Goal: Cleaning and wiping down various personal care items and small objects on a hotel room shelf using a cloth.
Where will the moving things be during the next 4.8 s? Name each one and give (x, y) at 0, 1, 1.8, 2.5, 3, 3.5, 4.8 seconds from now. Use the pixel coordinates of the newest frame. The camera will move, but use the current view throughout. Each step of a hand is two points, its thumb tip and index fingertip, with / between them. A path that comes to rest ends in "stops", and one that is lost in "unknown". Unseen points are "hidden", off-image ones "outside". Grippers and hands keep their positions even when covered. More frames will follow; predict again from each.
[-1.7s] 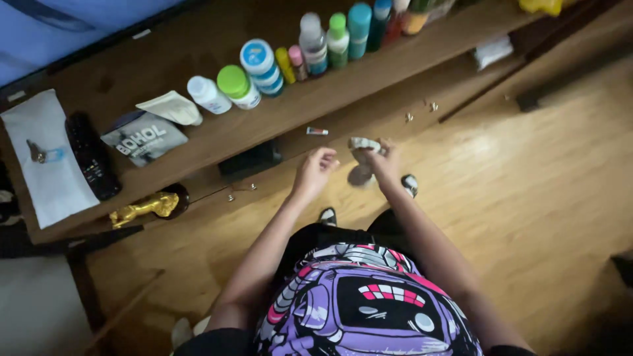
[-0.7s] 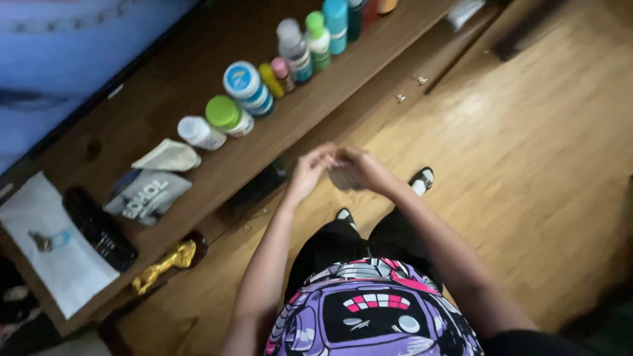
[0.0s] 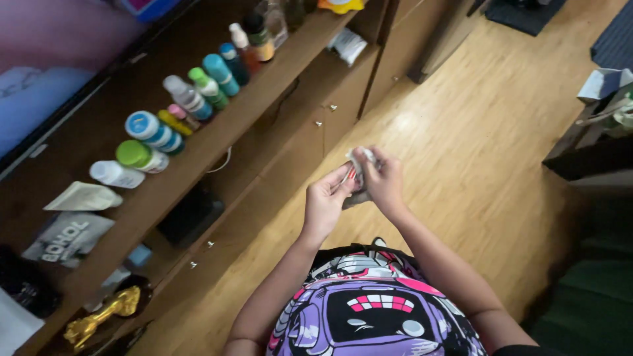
gray cleaning cloth: (360, 176) (405, 196) (401, 212) (429, 206) (429, 172) (417, 171) (421, 175)
small red, white and blue tube: (352, 173) (396, 183) (405, 188) (433, 185) (425, 180) hidden (411, 168)
left hand: (352, 182)/(349, 163) (377, 188)/(379, 173) (416, 190)/(399, 183) (417, 191)/(418, 178) (415, 189)/(421, 175) (387, 176)/(391, 159) (398, 171)/(405, 153)
right hand: (356, 155)/(356, 160) (407, 169)/(403, 167) (399, 193)/(396, 193) (440, 164)/(438, 169) (428, 174)/(425, 160) (415, 199)/(399, 180) (421, 168)/(415, 158)

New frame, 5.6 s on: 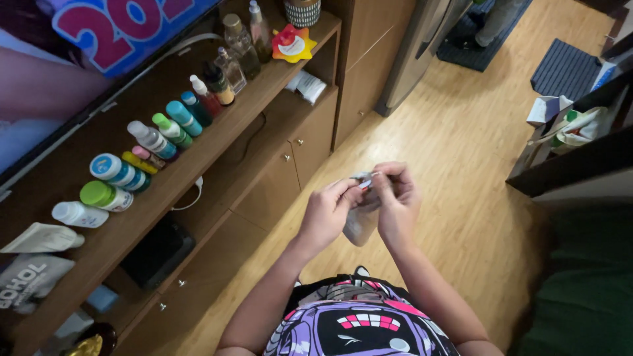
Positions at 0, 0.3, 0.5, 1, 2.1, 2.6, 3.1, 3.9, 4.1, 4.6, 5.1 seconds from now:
gray cleaning cloth: (360, 216) (368, 191) (365, 197) (349, 191) (329, 199) (334, 189) (323, 184) (315, 185) (323, 181) (326, 195) (348, 177)
small red, white and blue tube: (363, 185) (355, 173) (354, 173) hidden hidden (313, 165) hidden hidden hidden (325, 168) (329, 175)
left hand: (357, 187)/(361, 188) (352, 179)/(357, 173) (356, 185)/(360, 177) (338, 181)/(342, 162) (327, 182)/(324, 159) (315, 169)/(310, 151) (331, 193)/(327, 166) (318, 182)/(316, 166) (320, 183)/(321, 169) (325, 181)/(321, 163) (330, 186)/(327, 174)
right hand: (381, 169)/(383, 170) (379, 161)/(381, 158) (353, 178)/(367, 160) (357, 176)/(357, 170) (340, 181)/(329, 178) (349, 179)/(349, 172) (327, 176)/(325, 176) (320, 173)/(318, 171) (317, 178)/(326, 163) (336, 160)/(336, 159) (359, 157)/(371, 155)

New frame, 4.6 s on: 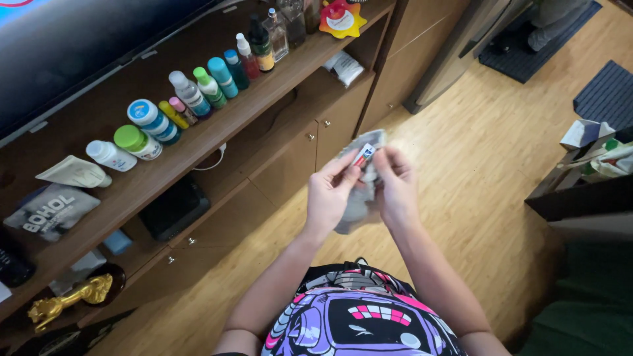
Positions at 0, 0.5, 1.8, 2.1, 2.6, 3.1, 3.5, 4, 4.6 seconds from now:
gray cleaning cloth: (360, 185) (382, 169) (351, 176) (346, 167) (342, 174) (334, 170) (333, 178) (334, 192) (341, 192)
small red, white and blue tube: (363, 156) (365, 164) (359, 156) (347, 170) (335, 168) (332, 175) (329, 178) (323, 165) (338, 178)
left hand: (361, 170)/(360, 151) (364, 176)/(363, 163) (358, 180)/(356, 162) (352, 182)/(351, 167) (338, 182)/(335, 165) (334, 187)/(333, 170) (330, 188)/(329, 173) (324, 181)/(322, 163) (335, 187)/(336, 171)
right hand: (377, 150)/(376, 149) (397, 151)/(410, 151) (359, 177)/(352, 163) (357, 165)/(351, 160) (343, 166)/(342, 176) (340, 171)/(338, 178) (341, 173)/(338, 181) (346, 167)/(349, 161) (347, 166)/(361, 163)

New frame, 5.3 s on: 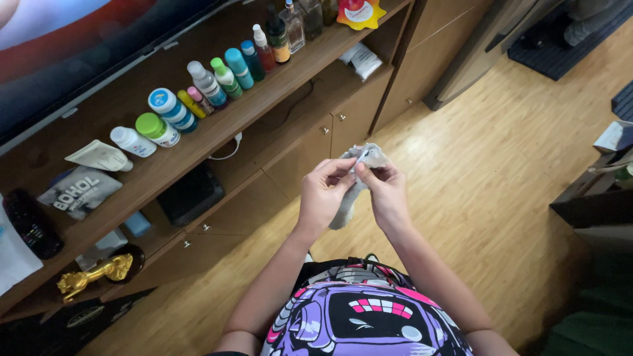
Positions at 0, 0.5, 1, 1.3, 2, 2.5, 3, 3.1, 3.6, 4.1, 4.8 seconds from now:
gray cleaning cloth: (356, 180) (357, 192) (363, 185) (374, 177) (367, 178) (362, 167) (373, 184) (380, 178) (346, 172) (357, 178) (354, 171)
small red, white and blue tube: (359, 160) (364, 165) (362, 174) (359, 162) (368, 169) (362, 163) (365, 170) (359, 166) stops
left hand: (357, 178)/(357, 162) (361, 180)/(364, 167) (361, 182)/(364, 173) (352, 173)/(355, 161) (361, 179)/(371, 167) (354, 179)/(356, 171) (355, 179)/(357, 174) (349, 177)/(352, 172) (355, 177)/(362, 170) (348, 161)/(353, 179) (344, 168)/(351, 153)
right hand: (355, 164)/(363, 156) (372, 154)/(373, 154) (368, 158)/(373, 155) (388, 137)/(390, 142) (369, 167)/(380, 160) (353, 169)/(363, 165) (390, 153)/(396, 150) (397, 148)/(401, 146) (359, 161)/(361, 155) (349, 169)/(353, 162) (355, 170)/(353, 156)

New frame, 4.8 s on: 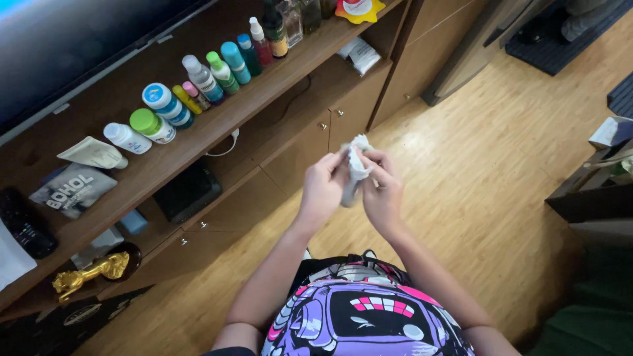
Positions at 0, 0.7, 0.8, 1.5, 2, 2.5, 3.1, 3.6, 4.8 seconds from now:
gray cleaning cloth: (356, 168) (368, 164) (372, 161) (380, 178) (379, 171) (381, 182) (384, 178) (354, 166) (356, 7)
small red, white and blue tube: (360, 159) (363, 162) (363, 164) (379, 164) (381, 158) (377, 161) (373, 165) (310, 120) outside
left hand: (346, 165)/(353, 149) (360, 173)/(367, 165) (361, 173)/(366, 163) (371, 170)/(375, 166) (368, 170)/(373, 155) (378, 177)/(381, 170) (371, 172)/(371, 168) (320, 137)/(320, 134) (339, 2)/outside
right hand: (357, 166)/(355, 153) (374, 151)/(372, 143) (373, 152)/(373, 146) (391, 158)/(396, 152) (383, 167)/(385, 169) (391, 164)/(391, 161) (404, 149)/(406, 147) (359, 141)/(360, 137) (346, 0)/(359, 7)

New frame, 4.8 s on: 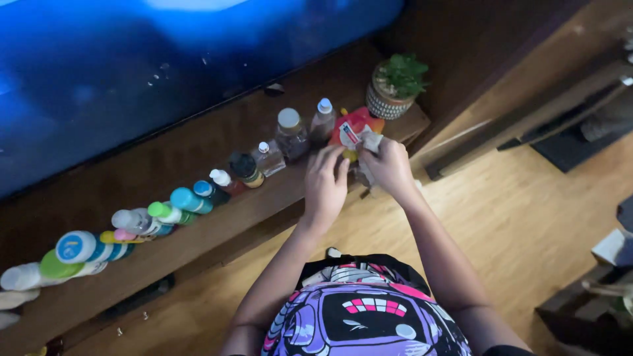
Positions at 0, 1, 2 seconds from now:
gray cleaning cloth: (368, 158) (361, 204) (239, 335)
left hand: (349, 160)/(346, 147) (363, 228)/(345, 192) outside/(195, 332)
right hand: (358, 152)/(371, 156) (345, 196)/(345, 199) (247, 298)/(263, 282)

